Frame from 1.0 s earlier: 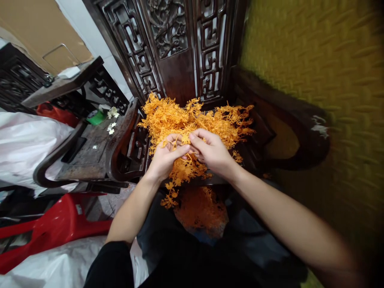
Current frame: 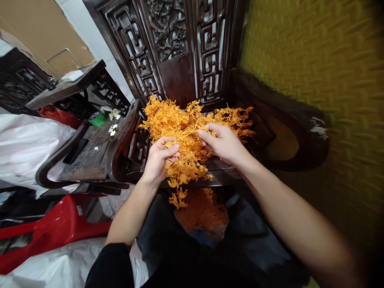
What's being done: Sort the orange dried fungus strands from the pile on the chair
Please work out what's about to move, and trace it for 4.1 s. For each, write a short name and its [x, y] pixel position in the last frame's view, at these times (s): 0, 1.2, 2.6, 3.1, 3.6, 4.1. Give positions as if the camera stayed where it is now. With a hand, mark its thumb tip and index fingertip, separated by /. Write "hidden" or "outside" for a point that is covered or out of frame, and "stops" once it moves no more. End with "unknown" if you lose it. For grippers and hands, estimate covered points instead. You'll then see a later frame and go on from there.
orange branching sprig: [181, 164] [171, 166] [175, 167] [189, 156] [181, 160] [177, 162]
left hand: [181, 146]/[174, 141] [179, 141]/[174, 140] [190, 151]/[187, 145] [186, 139]/[183, 137] [181, 136]/[173, 139] [181, 140]/[165, 138]
right hand: [197, 130]/[201, 139] [197, 140]/[194, 135] [232, 106]/[236, 115] [196, 137]/[194, 138] [188, 148]/[186, 148] [187, 154]/[193, 157]

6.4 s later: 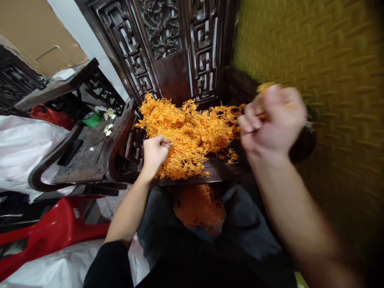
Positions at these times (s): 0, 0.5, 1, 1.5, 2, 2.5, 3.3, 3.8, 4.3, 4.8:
orange branching sprig: [175, 152] [166, 137] [191, 138] [196, 144] [190, 170] [184, 158] [187, 162] [187, 159] [186, 174] [194, 154]
left hand: [174, 142]/[173, 143] [155, 133]/[143, 115] [182, 155]/[185, 142] [101, 136]/[103, 131] [192, 159]/[195, 156] [173, 139]/[173, 138] [181, 139]/[174, 141] [184, 143]/[177, 145] [185, 157]/[176, 159] [194, 151]/[195, 144]
right hand: [258, 95]/[261, 115] [220, 124]/[214, 121] [196, 127]/[199, 135] [187, 154]/[199, 160] [191, 169]/[195, 173] [196, 141]/[189, 143] [176, 156]/[177, 136] [189, 139]/[183, 143] [221, 112]/[219, 122] [195, 135]/[188, 126]

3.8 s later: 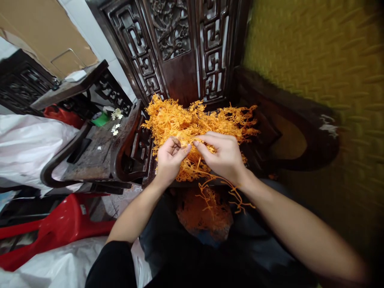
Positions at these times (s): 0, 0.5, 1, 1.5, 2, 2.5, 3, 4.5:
orange branching sprig: [195, 162] [194, 178] [202, 157] [191, 165] [194, 156] [193, 154] [152, 139] [192, 155]
left hand: [192, 146]/[184, 147] [193, 160]/[184, 161] [203, 154]/[204, 147] [191, 145]/[181, 139] [192, 149]/[193, 139] [193, 145]/[192, 142] [152, 124]/[150, 132] [200, 148]/[196, 147]
right hand: [197, 142]/[191, 145] [232, 114]/[229, 124] [203, 138]/[196, 128] [217, 119]/[210, 137] [189, 143]/[191, 144] [191, 148]/[204, 155] [204, 138]/[213, 146] [203, 147]/[203, 149]

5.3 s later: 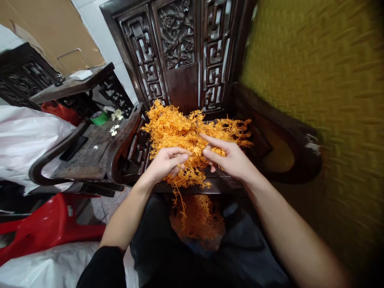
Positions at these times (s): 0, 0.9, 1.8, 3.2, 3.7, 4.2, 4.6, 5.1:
orange branching sprig: [187, 166] [155, 176] hidden hidden hidden hidden hidden hidden
orange branching sprig: hidden hidden [182, 156] [190, 152] [191, 151] [188, 157] [190, 162] [190, 162]
left hand: [191, 156]/[191, 156] [120, 122]/[135, 133] [173, 138]/[161, 125] [188, 150]/[182, 149] [191, 157]/[185, 157] [189, 149]/[185, 147] [189, 151]/[182, 150] [177, 145]/[165, 149]
right hand: [201, 153]/[197, 137] [195, 168]/[192, 169] [187, 158]/[182, 160] [191, 156]/[188, 142] [195, 151]/[192, 151] [192, 155]/[193, 151] [192, 155]/[189, 152] [208, 146]/[206, 151]

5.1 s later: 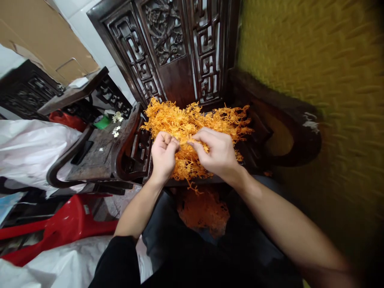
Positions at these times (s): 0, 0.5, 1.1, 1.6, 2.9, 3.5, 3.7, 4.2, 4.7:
orange branching sprig: [184, 154] [186, 153] [187, 152] [183, 153] [186, 152] [183, 161] [188, 156] [185, 160] [190, 167]
handful of small orange tufts: hidden hidden hidden hidden hidden [234, 127] [227, 131] [210, 141] [230, 126]
left hand: [171, 139]/[160, 144] [174, 138]/[169, 135] [185, 141]/[182, 145] [184, 141]/[179, 142] [180, 150]/[183, 150] [178, 147]/[178, 155] [183, 145]/[185, 145] [182, 149]/[182, 157] [188, 158]/[190, 165]
right hand: [200, 137]/[199, 142] [198, 136]/[193, 129] [196, 137]/[196, 142] [184, 146]/[187, 150] [183, 150]/[192, 156] [225, 127]/[218, 131] [198, 142]/[191, 136] [195, 137]/[200, 141] [216, 119]/[215, 124]

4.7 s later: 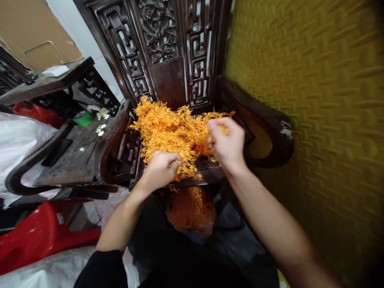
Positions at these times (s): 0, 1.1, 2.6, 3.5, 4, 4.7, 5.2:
orange branching sprig: [182, 170] [192, 219] hidden hidden hidden hidden hidden
handful of small orange tufts: [221, 130] [237, 121] [190, 159] [127, 189] [93, 205] hidden hidden
left hand: [180, 160]/[181, 167] [183, 250]/[178, 267] [207, 162]/[195, 139] [210, 174]/[198, 176] [102, 188]/[108, 202] [107, 215]/[109, 222] [166, 180]/[169, 177]
right hand: [208, 123]/[207, 127] [230, 113]/[227, 116] [187, 141]/[182, 146] [178, 150]/[167, 153] [180, 154]/[158, 155] [180, 145]/[167, 156] [177, 156]/[179, 156]

